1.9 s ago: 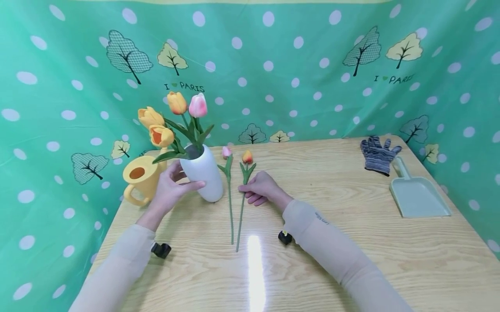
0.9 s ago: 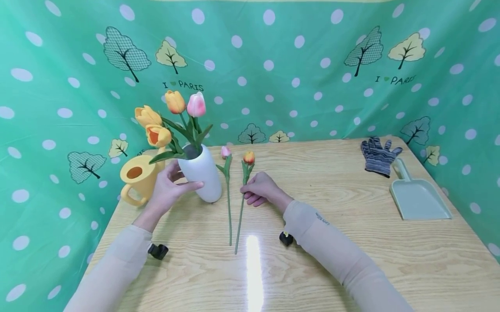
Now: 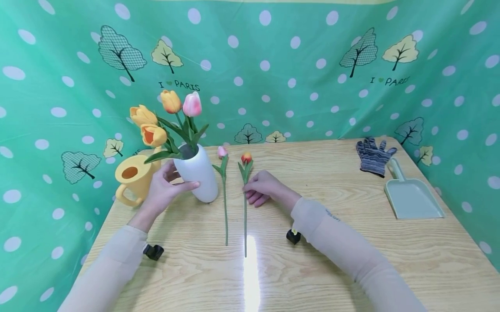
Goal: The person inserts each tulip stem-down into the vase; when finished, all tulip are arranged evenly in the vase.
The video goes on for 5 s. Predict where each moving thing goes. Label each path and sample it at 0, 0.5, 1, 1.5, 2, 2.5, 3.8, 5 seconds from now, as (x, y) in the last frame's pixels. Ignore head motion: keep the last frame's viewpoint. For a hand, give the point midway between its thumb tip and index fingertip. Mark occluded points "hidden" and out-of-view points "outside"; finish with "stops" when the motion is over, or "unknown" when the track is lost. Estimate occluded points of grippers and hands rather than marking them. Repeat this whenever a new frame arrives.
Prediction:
orange-red tulip: (245, 184) (247, 178) (251, 177) (255, 174) (264, 159) (279, 153) (293, 140) (285, 121)
right hand: (241, 192) (243, 183) (246, 183) (250, 180) (258, 166) (269, 160) (282, 141) (269, 123)

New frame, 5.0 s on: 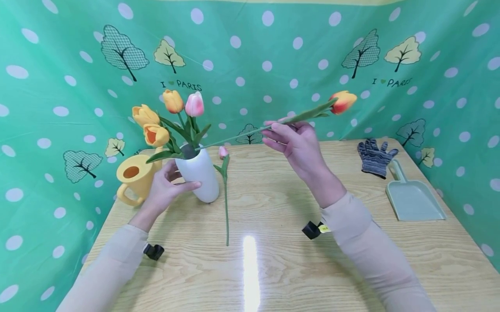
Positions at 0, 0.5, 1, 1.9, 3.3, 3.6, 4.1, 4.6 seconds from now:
orange-red tulip: (287, 121) (279, 120) (270, 122) (252, 123) (210, 126) (203, 127) (198, 129) (195, 132)
right hand: (271, 124) (262, 123) (251, 124) (232, 128) (200, 136) (195, 139) stops

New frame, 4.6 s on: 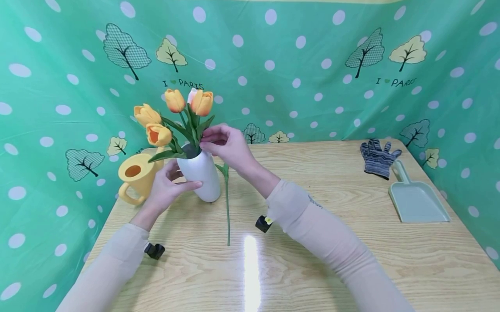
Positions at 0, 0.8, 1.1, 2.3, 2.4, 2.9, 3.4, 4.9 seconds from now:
pink tulip: (227, 184) (227, 184) (227, 184) (227, 184) (227, 184) (227, 182) (227, 182) (235, 179)
right hand: (197, 140) (204, 141) (211, 141) (226, 179) (226, 180) (222, 186) (221, 190) (229, 183)

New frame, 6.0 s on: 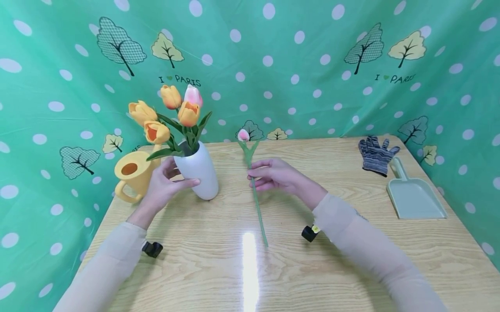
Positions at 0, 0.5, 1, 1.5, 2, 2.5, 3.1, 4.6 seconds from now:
pink tulip: (252, 173) (272, 160) (296, 148) (296, 144) (289, 138) (284, 135) (272, 133) (216, 122)
right hand: (247, 171) (268, 163) (285, 151) (286, 146) (278, 140) (267, 137) (252, 135) (206, 128)

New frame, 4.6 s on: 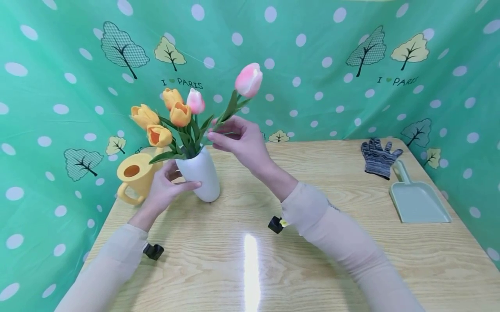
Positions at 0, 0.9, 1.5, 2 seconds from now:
pink tulip: (217, 125) (198, 130) (197, 130) (195, 133)
right hand: (207, 131) (192, 144) (193, 147) (196, 150)

